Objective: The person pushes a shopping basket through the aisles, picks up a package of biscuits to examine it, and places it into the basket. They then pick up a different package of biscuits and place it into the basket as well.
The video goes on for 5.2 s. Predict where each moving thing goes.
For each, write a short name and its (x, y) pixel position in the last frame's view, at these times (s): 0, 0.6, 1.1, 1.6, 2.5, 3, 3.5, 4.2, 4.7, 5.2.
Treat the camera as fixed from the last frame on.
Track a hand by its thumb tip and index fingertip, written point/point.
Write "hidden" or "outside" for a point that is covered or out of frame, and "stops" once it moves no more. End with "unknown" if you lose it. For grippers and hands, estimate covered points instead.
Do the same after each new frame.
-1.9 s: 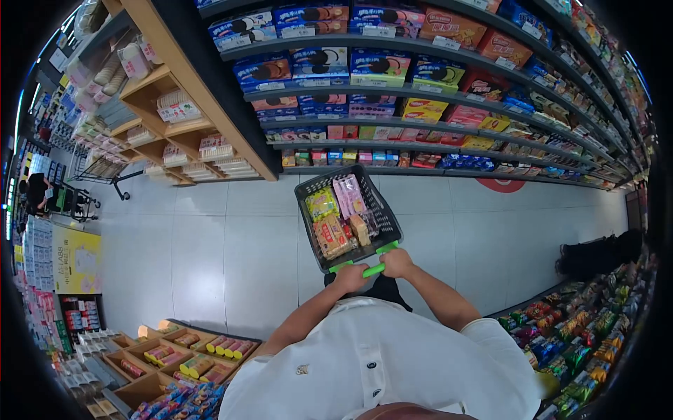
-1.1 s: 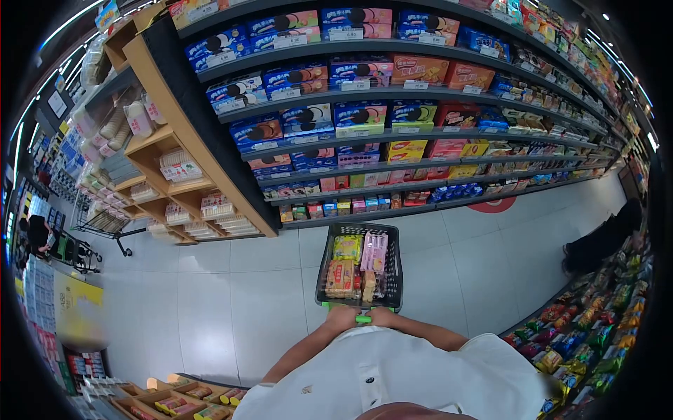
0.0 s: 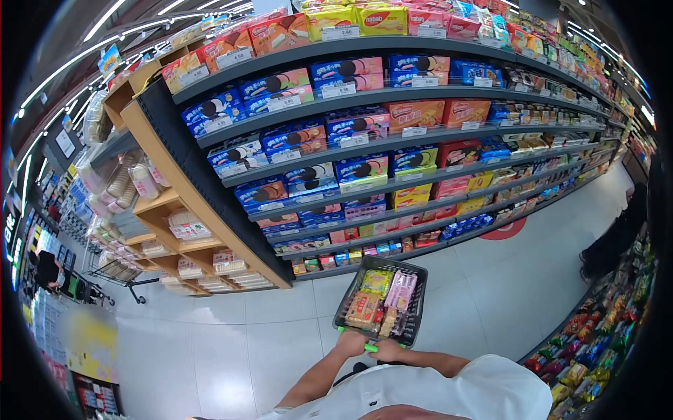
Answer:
black shopping basket with green handle: (381, 301) (400, 279) (411, 268) (411, 263) (392, 261) (414, 256) (423, 251) (425, 244) (432, 244) (445, 240)
left hand: (364, 346)/(364, 345) (367, 320)/(367, 319) (373, 305)/(371, 302) (371, 306)/(371, 305) (363, 289)/(362, 290) (377, 275)/(378, 276) (386, 271)/(390, 271) (401, 265)/(400, 265) (405, 267)/(405, 265) (415, 257)/(416, 256)
right hand: (368, 355)/(374, 353) (374, 329)/(381, 327) (379, 314)/(385, 315) (379, 315)/(383, 315) (363, 306)/(369, 308) (371, 284)/(378, 285) (385, 277)/(391, 278) (397, 271)/(403, 273) (404, 268)/(408, 269) (415, 261)/(417, 262)

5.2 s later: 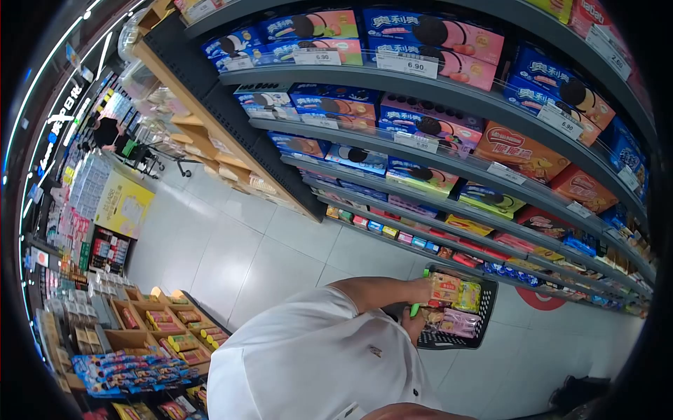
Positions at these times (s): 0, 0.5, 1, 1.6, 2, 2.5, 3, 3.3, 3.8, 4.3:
black shopping basket with green handle: (455, 308) (464, 313) (478, 312) (511, 319) (519, 320) (532, 324) (543, 333) (551, 337) (559, 337) (573, 330)
left hand: (415, 299)/(418, 298) (436, 302)/(440, 300) (454, 306)/(460, 301) (474, 305)/(475, 304) (481, 305)/(481, 306) (500, 314)/(499, 314) (515, 322)/(515, 321) (525, 325)/(525, 324) (536, 327)/(535, 326) (550, 327)/(549, 327)
right hand: (408, 308)/(411, 308) (419, 311)/(420, 311) (437, 313)/(439, 312) (469, 314)/(472, 317) (479, 316)/(480, 321) (496, 323)/(494, 329) (514, 332)/(512, 337) (524, 336)/(524, 340) (537, 339)/(537, 341) (550, 338)/(551, 341)

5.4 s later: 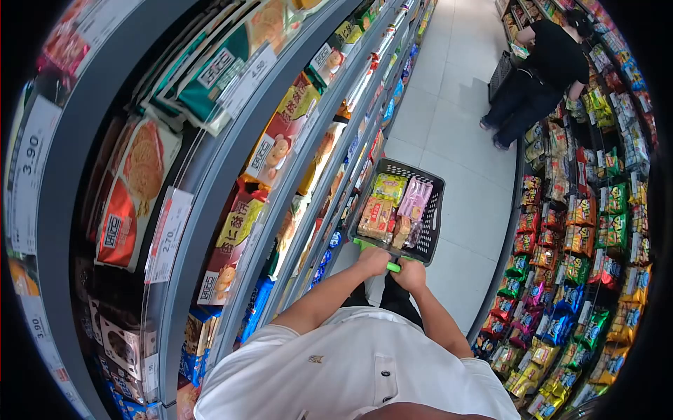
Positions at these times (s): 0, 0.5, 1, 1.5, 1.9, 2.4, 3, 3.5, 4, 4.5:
black shopping basket with green handle: (397, 211) (419, 184) (432, 166) (433, 145) (431, 120) (426, 101) (433, 92) (440, 88) (438, 80) (434, 89)
left hand: (381, 265)/(382, 264) (390, 229)/(391, 227) (401, 209)/(399, 207) (407, 185)/(404, 183) (416, 158)/(414, 159) (420, 136)/(418, 138) (423, 120)/(421, 123) (429, 119)/(426, 117) outside outside
right hand: (392, 272)/(400, 267) (403, 237)/(408, 236) (413, 216)/(415, 216) (421, 191)/(426, 190) (430, 161)/(435, 159) (432, 138)/(436, 138) (434, 124)/(438, 124) stops

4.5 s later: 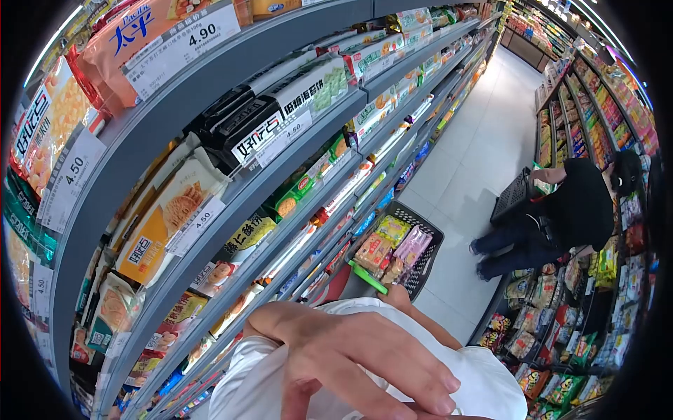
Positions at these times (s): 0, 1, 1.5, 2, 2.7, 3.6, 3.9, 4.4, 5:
left hand: outside (306, 419)/(401, 417) (318, 414)/(399, 413) (324, 406)/(398, 406) (281, 404)/(395, 410) (320, 409)/(396, 408) (281, 402)/(392, 410) (286, 401)/(411, 397) (283, 393)/(398, 394)

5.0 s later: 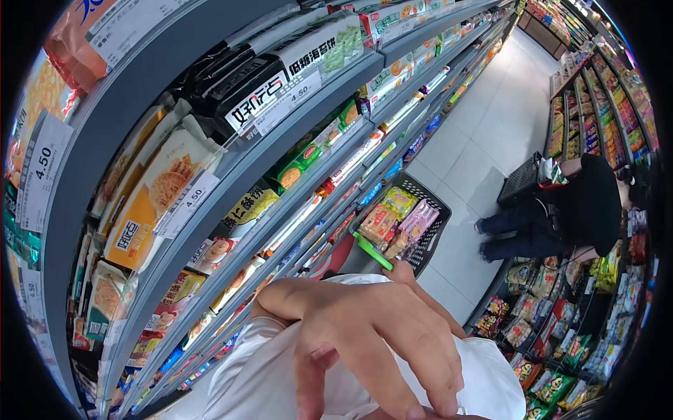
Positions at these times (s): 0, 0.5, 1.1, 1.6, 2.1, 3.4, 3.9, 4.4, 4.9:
black shopping basket with green handle: (402, 224) (402, 223) (401, 223) (393, 224) (396, 229) (408, 230) (410, 230) (398, 238) (370, 258)
left hand: (283, 415)/outside (280, 405)/(399, 414) (297, 418)/(417, 412) (444, 346)/(461, 329) (386, 274)/(386, 259) (380, 267)/(382, 262) (379, 269)/(382, 261) (377, 274)/(377, 268) (359, 299)/(360, 295)
right hand: (383, 269)/(389, 267) (384, 269)/(389, 268) (384, 268)/(390, 266) (380, 268)/(386, 265) (380, 267)/(386, 265) (379, 271)/(384, 269) (379, 271)/(384, 268) (379, 278)/(386, 274) (361, 301)/(367, 297)

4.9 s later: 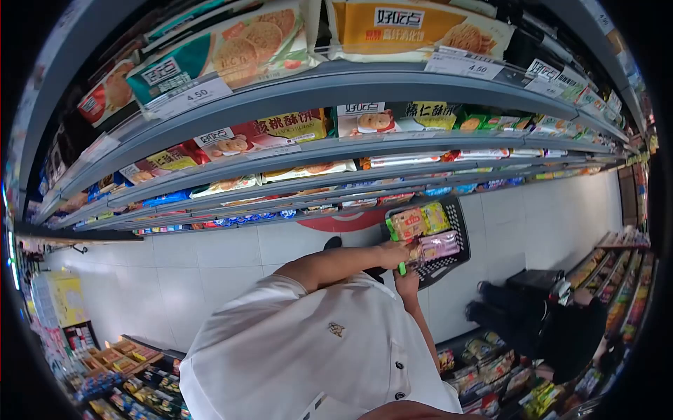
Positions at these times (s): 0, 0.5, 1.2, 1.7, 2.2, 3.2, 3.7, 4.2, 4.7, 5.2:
black shopping basket with green handle: (429, 238) (416, 244) (406, 243) (404, 245) (390, 252) (378, 259) stops
green and white biscuit package: (226, 186) (226, 186) (226, 186) (226, 186) (226, 186) (217, 188) (214, 188) (211, 193) (244, 216) (285, 252)
left hand: (397, 265)/(400, 262) (377, 268)/(381, 266) (366, 288)/(371, 282) (355, 294)/(360, 287) (332, 291)/(338, 286) (198, 204)/(192, 195) (201, 201)/(195, 190) (195, 200)/(209, 198) (231, 203)/(248, 203) (272, 238)/(276, 231)
right hand: (394, 268)/(400, 269) (373, 275)/(377, 275) (365, 290)/(373, 290) (357, 294)/(365, 295) (353, 283)/(354, 281) (242, 184)/(254, 178) (243, 180)/(245, 185) (231, 194)/(232, 196) (254, 252)/(257, 253) (295, 284)/(305, 268)

